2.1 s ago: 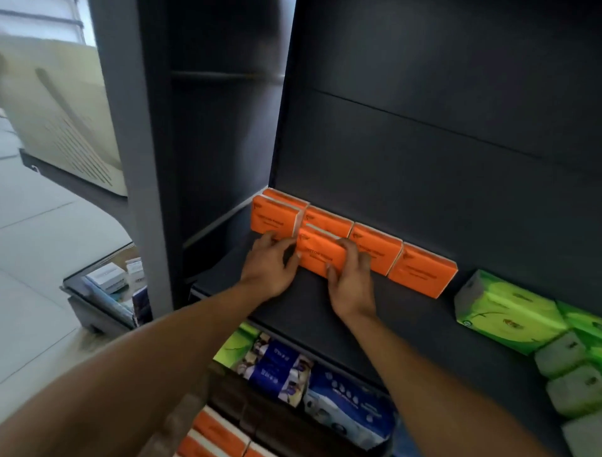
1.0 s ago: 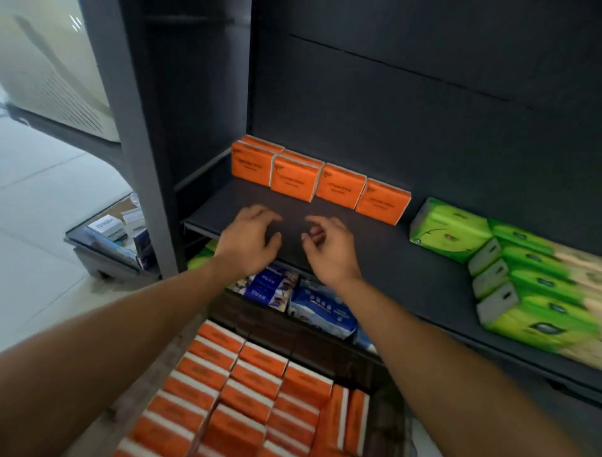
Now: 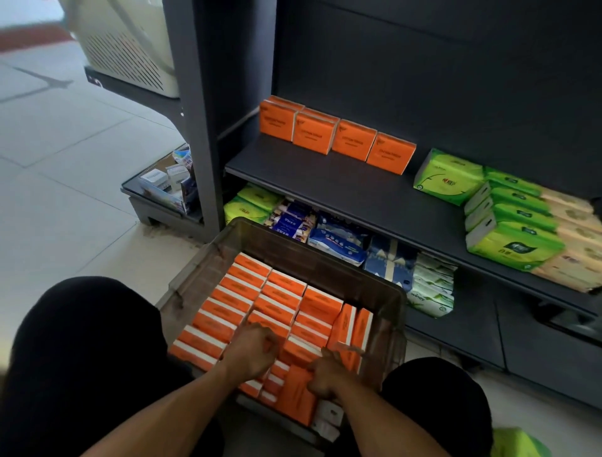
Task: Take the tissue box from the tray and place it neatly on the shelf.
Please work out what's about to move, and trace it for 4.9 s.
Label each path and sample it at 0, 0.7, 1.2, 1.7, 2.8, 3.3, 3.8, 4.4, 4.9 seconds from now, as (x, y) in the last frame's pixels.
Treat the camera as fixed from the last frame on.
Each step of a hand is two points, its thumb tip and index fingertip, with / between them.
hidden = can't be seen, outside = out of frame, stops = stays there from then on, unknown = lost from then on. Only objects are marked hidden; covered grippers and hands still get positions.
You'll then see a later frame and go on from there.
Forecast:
orange tissue pack: (299, 352) (293, 325) (323, 237) (347, 169) (350, 146) stops
orange tissue pack: (297, 394) (297, 394) (297, 394) (297, 394) (297, 394) (297, 394) (297, 394) (293, 382) (291, 368)
left hand: (285, 342)/(286, 343) (287, 331)/(268, 287) (310, 240)/(302, 210) (335, 172)/(331, 147) (340, 159)/(338, 148) (327, 192)/(327, 191) (279, 327)/(284, 328) (275, 332)/(280, 342) (276, 336)/(277, 346)
right hand: (310, 383)/(309, 357) (310, 331)/(306, 318) (341, 233)/(352, 215) (360, 171)/(365, 153) (360, 161)/(373, 130) (343, 191)/(341, 190) (305, 350)/(306, 348) (291, 396)/(294, 391) (293, 376)/(298, 365)

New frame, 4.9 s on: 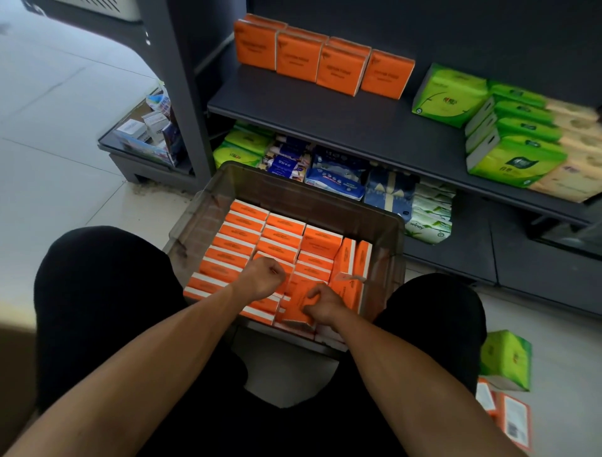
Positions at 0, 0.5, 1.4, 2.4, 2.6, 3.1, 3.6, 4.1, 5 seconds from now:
orange tissue pack: (300, 302) (307, 254) (386, 99) (380, 84) stops
orange tissue pack: hidden hidden hidden hidden hidden (252, 311) (252, 311) (253, 314) (293, 261)
left hand: (284, 272)/(286, 281) (299, 261)/(301, 237) (372, 92)/(367, 88) (353, 89)/(350, 71) (351, 92)/(352, 83) (305, 173)/(310, 173) (260, 295)/(257, 298) (260, 314)/(270, 311) (282, 249)/(284, 235)
right hand: (303, 307)/(307, 296) (317, 267)/(324, 243) (389, 111)/(411, 77) (382, 95)/(410, 59) (377, 91)/(396, 75) (350, 153)/(351, 157) (297, 287)/(296, 290) (295, 296)/(294, 297) (294, 273)/(317, 250)

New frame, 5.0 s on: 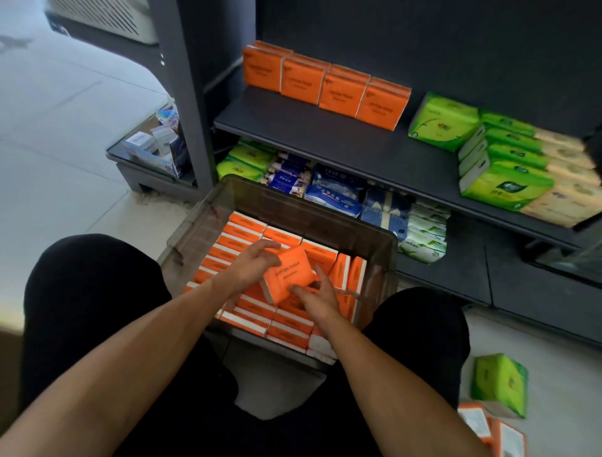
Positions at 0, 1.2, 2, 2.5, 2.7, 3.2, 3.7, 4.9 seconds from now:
orange tissue pack: (289, 273) (259, 97) (260, 74) stops
orange tissue pack: hidden hidden hidden hidden hidden (240, 318) (242, 323) (273, 289)
left hand: (278, 261)/(282, 247) (266, 115)/(246, 89) (274, 91)/(244, 58) (266, 97)/(231, 59) (252, 94)/(244, 85) (261, 239)/(267, 238) (239, 303)/(242, 302) (261, 275)/(264, 286)
right hand: (290, 285)/(313, 263) (269, 116)/(281, 114) (263, 105)/(271, 86) (268, 105)/(275, 92) (272, 116)/(276, 108) (276, 235)/(279, 233) (258, 321)/(257, 329) (277, 301)/(295, 284)

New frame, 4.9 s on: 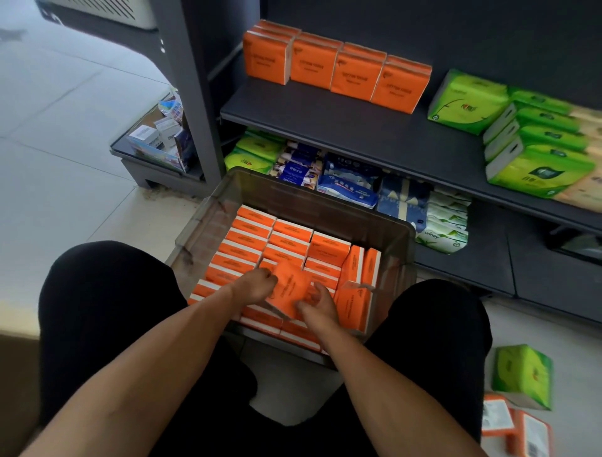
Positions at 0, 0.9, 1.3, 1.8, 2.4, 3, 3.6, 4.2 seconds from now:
orange tissue pack: (291, 289) (309, 200) (318, 117) (310, 75) stops
orange tissue pack: hidden hidden hidden hidden hidden hidden (277, 267) (275, 283)
left hand: (277, 274)/(280, 285) (293, 194)/(284, 171) (299, 105)/(296, 96) (294, 71)/(290, 51) (280, 60)/(241, 36) (274, 62)/(241, 34) (279, 116)/(282, 115) (256, 291)/(264, 281)
right hand: (294, 300)/(312, 281) (313, 214)/(340, 187) (321, 138)/(346, 107) (310, 98)/(321, 60) (304, 102)/(318, 65) (299, 100)/(316, 65) (322, 147)/(323, 138) (314, 297)/(312, 292)

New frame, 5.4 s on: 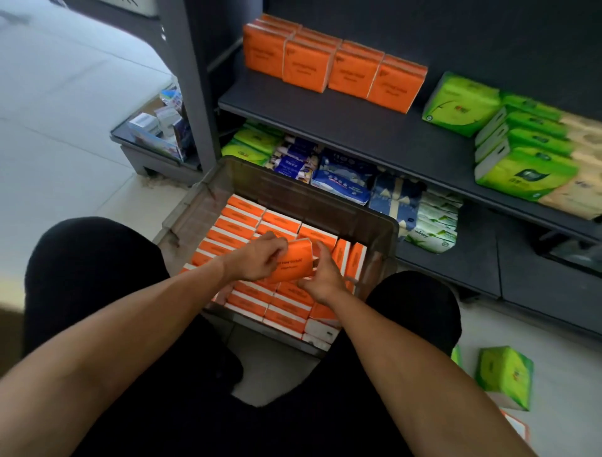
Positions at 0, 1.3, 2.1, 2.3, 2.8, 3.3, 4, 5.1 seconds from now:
orange tissue pack: (291, 261) (351, 96) (349, 80) stops
orange tissue pack: hidden hidden hidden hidden (266, 248) (266, 248) (266, 248) (318, 217)
left hand: (273, 263)/(282, 259) (337, 92)/(327, 75) (311, 82)/(300, 53) (311, 86)/(309, 74) (280, 204)/(279, 210) (252, 250)/(264, 244) (248, 255)/(254, 252) (299, 216)/(298, 205)
right hand: (295, 280)/(315, 238) (365, 106)/(372, 78) (367, 96)/(385, 49) (367, 95)/(374, 79) (334, 197)/(333, 202) (286, 270)/(285, 264) (268, 276)/(268, 263) (338, 223)/(336, 218)

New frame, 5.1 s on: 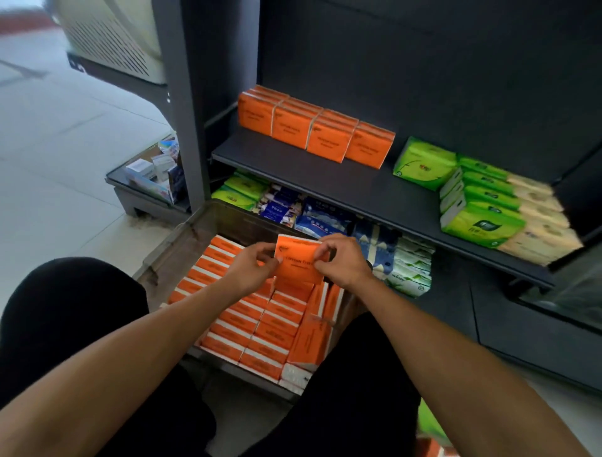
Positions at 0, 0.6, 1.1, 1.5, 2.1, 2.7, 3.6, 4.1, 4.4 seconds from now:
orange tissue pack: (298, 259) (357, 181) (368, 159) (365, 152) stops
orange tissue pack: hidden hidden hidden hidden hidden (256, 278) (249, 274) (258, 284) (267, 273)
left hand: (281, 257)/(280, 247) (337, 182)/(331, 178) (353, 162)/(347, 157) (342, 153)/(336, 140) (338, 160)/(334, 145) (256, 261)/(258, 265) (238, 312)/(241, 311) (241, 303)/(244, 297) (257, 290)/(249, 255)
right hand: (316, 265)/(314, 260) (366, 199)/(371, 185) (370, 176)/(369, 168) (365, 170)/(366, 157) (359, 179)/(363, 162) (288, 268)/(285, 267) (250, 293)/(257, 284) (264, 299)/(267, 290) (288, 287)/(278, 284)

